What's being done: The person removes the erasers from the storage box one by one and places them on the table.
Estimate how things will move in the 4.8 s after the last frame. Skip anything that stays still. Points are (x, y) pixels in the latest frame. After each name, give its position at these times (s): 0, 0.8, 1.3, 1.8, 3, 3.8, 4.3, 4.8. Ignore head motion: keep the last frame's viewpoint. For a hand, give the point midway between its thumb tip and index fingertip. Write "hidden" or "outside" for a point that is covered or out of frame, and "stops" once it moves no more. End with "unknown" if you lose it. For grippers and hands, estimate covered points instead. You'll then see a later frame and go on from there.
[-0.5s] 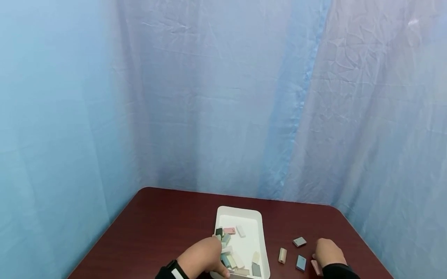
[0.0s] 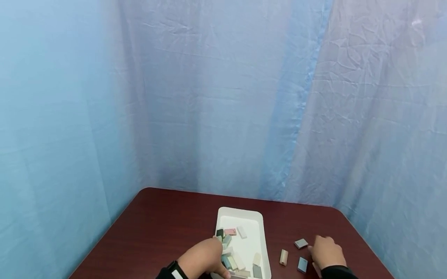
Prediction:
beige eraser: (242, 274) hidden hidden hidden (273, 236) (269, 245) (270, 246) (272, 248)
right hand: (307, 246) (236, 256) (233, 265) (240, 260) (269, 236) (268, 242) (255, 237) (244, 263)

